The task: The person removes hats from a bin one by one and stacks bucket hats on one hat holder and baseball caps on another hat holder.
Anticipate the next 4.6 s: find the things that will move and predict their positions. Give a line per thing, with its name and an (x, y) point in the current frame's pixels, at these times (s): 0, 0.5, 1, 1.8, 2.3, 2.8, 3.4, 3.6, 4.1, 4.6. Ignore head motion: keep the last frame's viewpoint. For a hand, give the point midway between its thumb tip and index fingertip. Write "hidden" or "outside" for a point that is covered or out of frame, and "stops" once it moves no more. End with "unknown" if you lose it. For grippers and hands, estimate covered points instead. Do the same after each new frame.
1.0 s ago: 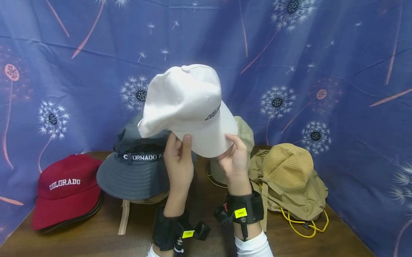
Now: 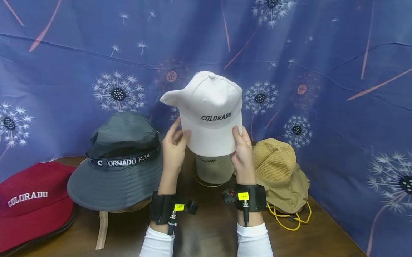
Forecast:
white baseball cap: (210, 113) (213, 125) (214, 133) (217, 141) stops
left hand: (188, 124) (193, 133) (195, 142) (200, 157) (202, 154) (202, 151) (211, 144) (219, 149) (169, 165) (62, 188)
right hand: (239, 125) (237, 137) (234, 146) (236, 159) (239, 156) (243, 152) (254, 141) (254, 134) (198, 132) (116, 164)

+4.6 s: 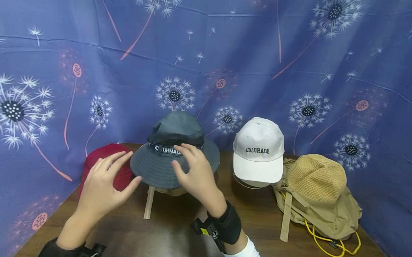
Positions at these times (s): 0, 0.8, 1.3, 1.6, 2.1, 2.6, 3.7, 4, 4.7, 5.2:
red baseball cap: (106, 161) (106, 161) (103, 171) (104, 171) (103, 170) (97, 161) (73, 149) (78, 146) (144, 141) (161, 135)
left hand: (138, 166) (79, 172) (77, 176) (81, 180) (93, 186) (83, 176) (58, 167) (64, 167) (128, 170) (150, 165)
right hand: (176, 155) (113, 181) (121, 177) (119, 178) (116, 179) (112, 174) (99, 161) (110, 156) (174, 152) (199, 144)

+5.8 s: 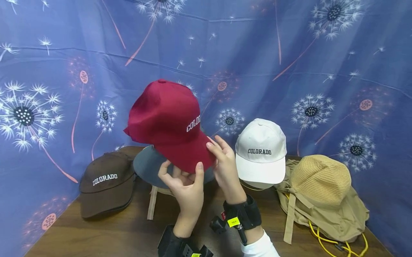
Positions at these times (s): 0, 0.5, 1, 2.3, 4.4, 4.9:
red baseball cap: (171, 126) (193, 131) (204, 132) (234, 122) (239, 136) (237, 128)
left hand: (189, 163) (210, 149) (225, 144) (200, 131) (214, 138) (210, 147)
right hand: (216, 140) (241, 131) (249, 129) unknown

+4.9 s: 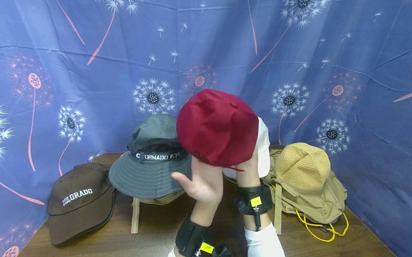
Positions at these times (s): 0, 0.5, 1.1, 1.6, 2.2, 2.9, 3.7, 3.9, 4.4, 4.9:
red baseball cap: (217, 128) (196, 126) (182, 124) (180, 115) (204, 111) (243, 108) (242, 121) (243, 123) (244, 129) (244, 133)
left hand: (189, 151) (207, 144) (174, 137) (177, 143) (191, 132) (221, 125) (227, 134) (228, 136) (230, 143) (230, 148)

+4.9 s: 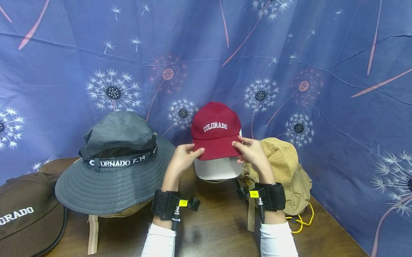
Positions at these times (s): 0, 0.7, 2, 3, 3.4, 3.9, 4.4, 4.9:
left hand: (202, 148) (203, 152) (205, 149) (205, 148) (203, 148) (210, 174) (90, 169) outside
right hand: (239, 140) (241, 143) (245, 148) (243, 151) (249, 148) (228, 148) (150, 150) (33, 189)

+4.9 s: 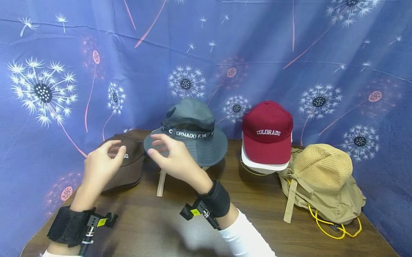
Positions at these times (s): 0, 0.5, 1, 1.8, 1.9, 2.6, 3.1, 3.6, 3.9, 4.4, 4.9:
brown baseball cap: (126, 161) (126, 161) (114, 161) (115, 162) (115, 162) (113, 157) (109, 150) (103, 145) (99, 144) (96, 138) (102, 138)
left hand: (124, 144) (102, 157) (100, 166) (102, 178) (103, 180) (101, 174) (95, 167) (86, 162) (82, 161) (79, 157) (86, 158)
right hand: (153, 144) (125, 159) (131, 165) (132, 171) (132, 171) (131, 166) (127, 159) (122, 155) (119, 153) (121, 146) (129, 146)

